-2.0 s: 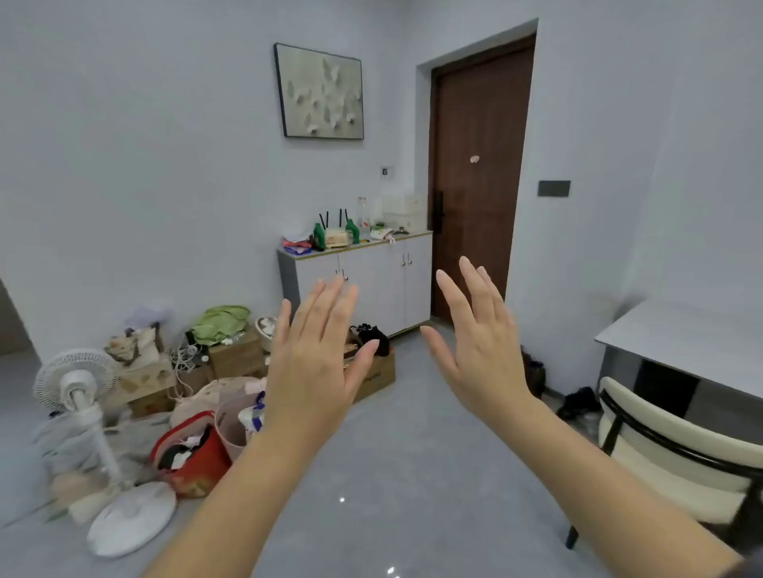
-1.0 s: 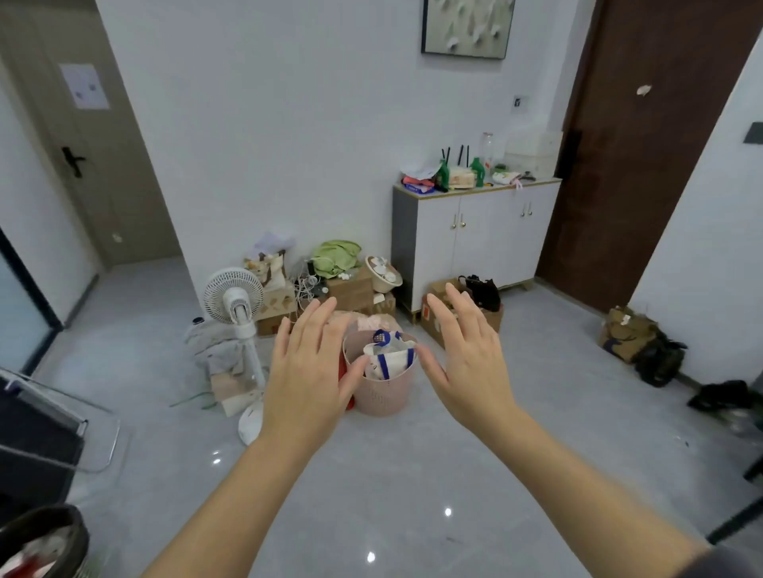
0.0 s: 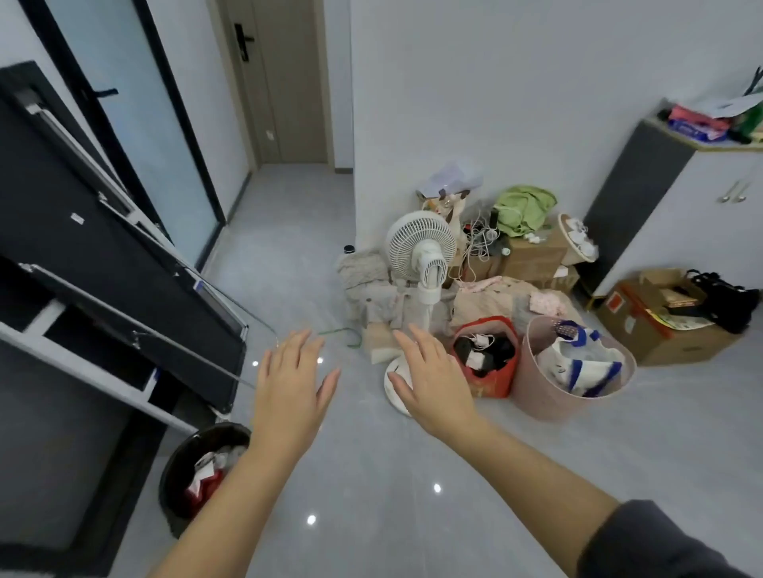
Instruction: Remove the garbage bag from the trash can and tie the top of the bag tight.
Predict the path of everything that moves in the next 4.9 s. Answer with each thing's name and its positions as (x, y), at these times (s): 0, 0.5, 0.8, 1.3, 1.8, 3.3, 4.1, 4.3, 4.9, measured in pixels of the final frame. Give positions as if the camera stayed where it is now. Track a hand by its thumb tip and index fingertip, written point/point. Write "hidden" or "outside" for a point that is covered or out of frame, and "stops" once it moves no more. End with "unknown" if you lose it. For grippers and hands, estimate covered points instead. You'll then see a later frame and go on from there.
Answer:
black garbage bag: (205, 477) (205, 477) (205, 477) (214, 480) (237, 469) (236, 466) stops
white perforated trash can: (207, 483) (207, 483) (207, 483) (215, 484) (238, 472) (235, 468) stops
left hand: (334, 369)/(319, 349) (227, 413)/(217, 399) (209, 440)/(202, 430) (184, 467)/(174, 450) (195, 445)/(199, 444) (185, 457)/(189, 465) (189, 436)/(193, 440) (200, 433)/(194, 442) (200, 424)/(200, 427)
right hand: (391, 371)/(398, 332) (267, 401)/(271, 374) (247, 430)/(251, 409) (252, 443)/(254, 434) (275, 423)/(278, 426) (277, 424)/(282, 428) (282, 418)/(282, 425) (278, 416)/(281, 426) (276, 412)/(280, 420)

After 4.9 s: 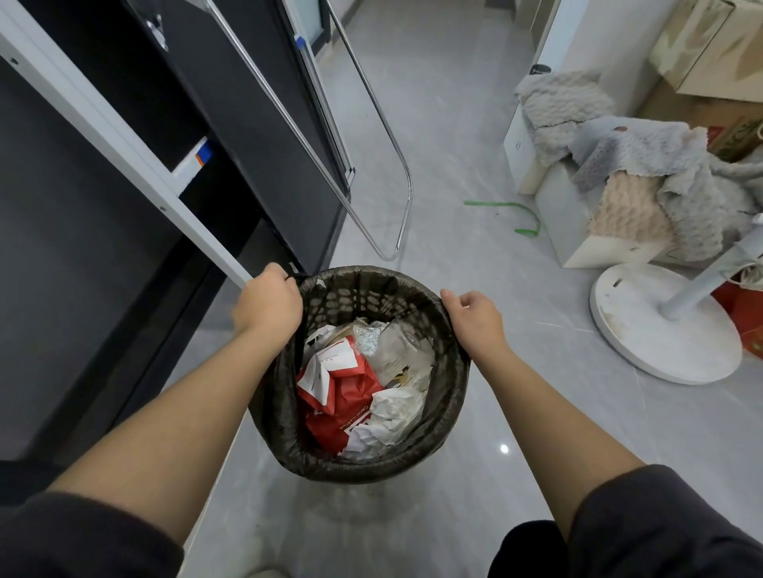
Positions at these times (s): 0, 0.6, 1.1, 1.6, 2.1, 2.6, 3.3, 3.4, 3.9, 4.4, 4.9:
black garbage bag: (360, 375) (361, 373) (359, 363) (357, 385) (357, 395) (345, 381) (343, 390) (344, 392) (324, 394) (331, 389) (329, 380)
white perforated trash can: (360, 379) (361, 373) (361, 369) (357, 370) (357, 370) (357, 370) (357, 370) (357, 370) (326, 378) (323, 385) (323, 385)
left hand: (284, 274)/(282, 283) (310, 268)/(305, 271) (307, 268)/(293, 272) (215, 362)/(223, 357) (225, 341)/(237, 350) (275, 270)/(274, 293) (266, 312)/(266, 308) (266, 344)/(250, 336) (229, 362)/(235, 360) (323, 390)/(310, 314) (315, 361)/(281, 346)
right hand: (448, 290)/(452, 310) (440, 281)/(443, 297) (444, 289)/(461, 298) (485, 350)/(476, 347) (482, 329)/(489, 347) (419, 296)/(414, 297) (348, 331)/(335, 339) (344, 330)/(334, 343) (334, 302)/(317, 313) (312, 284)/(309, 308) (322, 268)/(313, 284)

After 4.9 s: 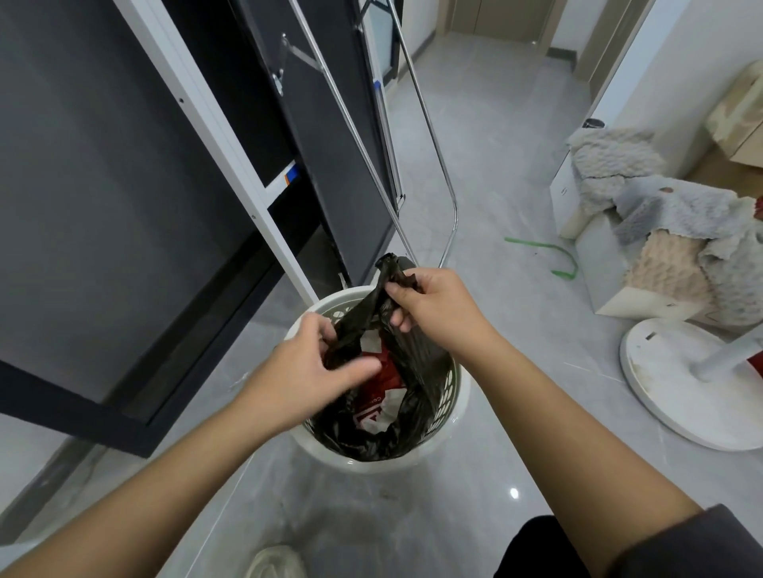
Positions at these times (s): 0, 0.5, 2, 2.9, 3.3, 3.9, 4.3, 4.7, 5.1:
black garbage bag: (381, 375) (368, 379) (372, 383) (386, 386) (385, 387) (371, 394) (370, 394) (371, 391) (378, 366)
left hand: (374, 357)/(345, 342) (318, 306)/(345, 296) (357, 327)/(361, 336) (376, 377)/(356, 349) (363, 361)/(365, 362) (362, 329)/(361, 325) (362, 331)/(358, 319) (350, 326)/(358, 316) (371, 373)/(358, 300)
right hand: (386, 284)/(379, 296) (375, 324)/(382, 336) (386, 316)/(379, 303) (387, 321)/(383, 319) (385, 319)/(379, 315) (381, 343)/(384, 339) (364, 348)/(362, 345) (363, 349)/(363, 347) (370, 290)/(373, 295)

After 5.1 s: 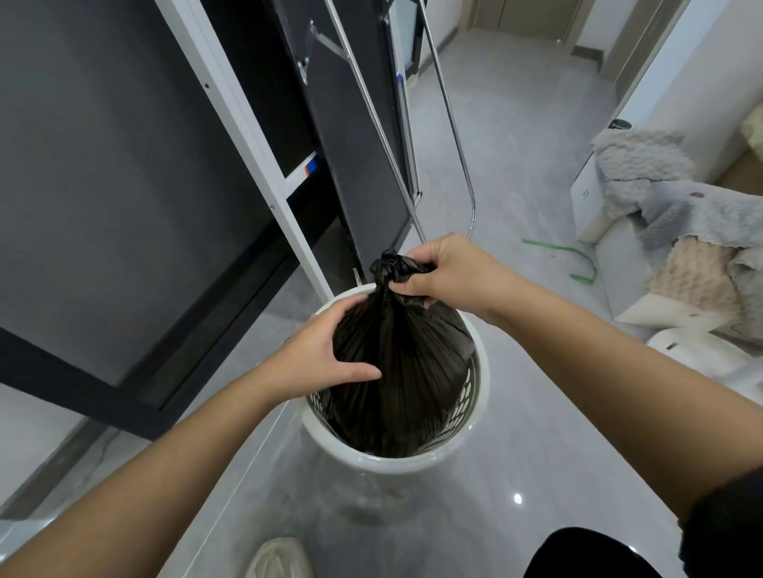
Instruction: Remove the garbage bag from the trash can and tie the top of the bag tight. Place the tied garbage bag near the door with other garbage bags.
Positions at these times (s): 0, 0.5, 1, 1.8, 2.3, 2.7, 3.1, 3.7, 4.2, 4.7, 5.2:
black garbage bag: (396, 364) (425, 332) (490, 317) (581, 354) (561, 355) (672, 265) hidden hidden hidden hidden hidden
left hand: (388, 370)/(376, 296) (463, 263)/(448, 242) (478, 243)/(484, 222) (621, 237)/(599, 262) (623, 233)/(609, 248) (687, 165)/(637, 185) outside unknown
right hand: (391, 286)/(394, 291) (410, 199)/(408, 204) (509, 113)/(501, 120) (630, 134)/(610, 138) (648, 151)/(639, 149) outside unknown

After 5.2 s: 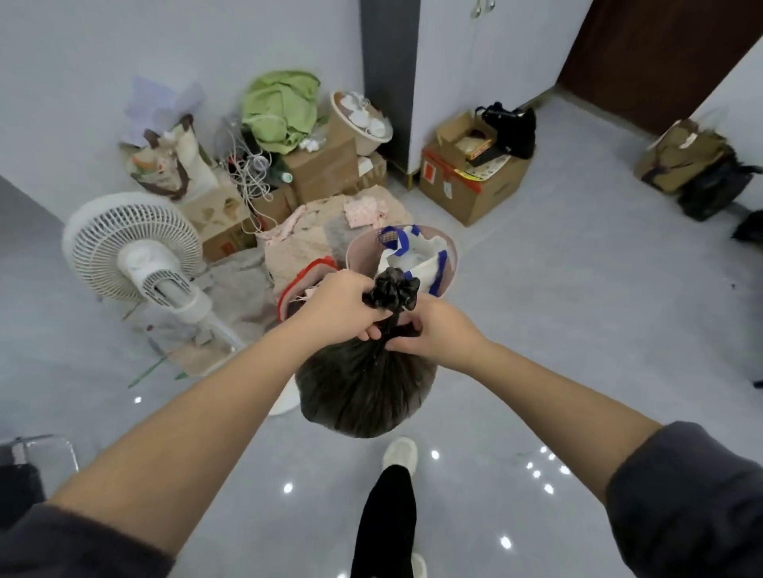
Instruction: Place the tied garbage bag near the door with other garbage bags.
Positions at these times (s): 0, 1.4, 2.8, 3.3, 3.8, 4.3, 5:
black garbage bag: (367, 381) (653, 106) outside outside (690, 160) (688, 169) (687, 170)
left hand: (387, 311)/(388, 314) (659, 65)/(659, 67) outside outside/(758, 85) (687, 145)/(690, 146) (685, 168)/(679, 163) (690, 166)/(694, 160)
right hand: (384, 345)/(397, 334) (657, 86)/(655, 94) outside outside (698, 147)/(694, 151) (691, 155)/(688, 156) (708, 151)/(702, 154)

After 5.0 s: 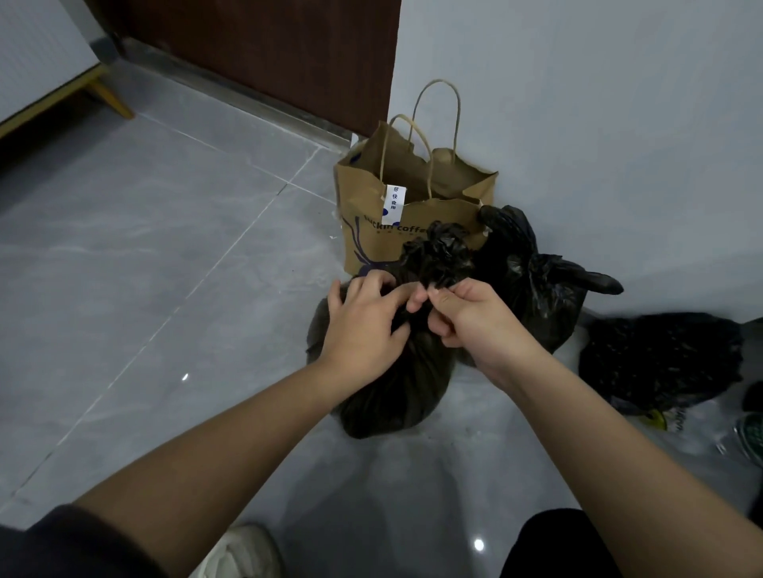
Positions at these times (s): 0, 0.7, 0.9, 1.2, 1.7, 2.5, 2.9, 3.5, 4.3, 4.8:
black garbage bag: (387, 364) (409, 395) (399, 384) (391, 383) (385, 397) (376, 375) (389, 356) (389, 390) (397, 407) (395, 398)
left hand: (404, 319)/(413, 290) (383, 295)/(383, 301) (355, 306)/(358, 314) (347, 291)/(358, 293) (386, 290)/(376, 295) (402, 355)/(401, 321) (368, 337)/(376, 339) (375, 312)/(388, 301) (397, 358)/(404, 353) (396, 349)/(398, 347)
right hand: (428, 284)/(410, 307) (407, 313)/(405, 340) (414, 333)/(417, 358) (394, 343)/(399, 346) (413, 335)/(412, 344) (408, 325)/(391, 322) (396, 330)/(385, 345) (397, 341)/(403, 343) (405, 372)/(402, 367) (408, 343)/(406, 341)

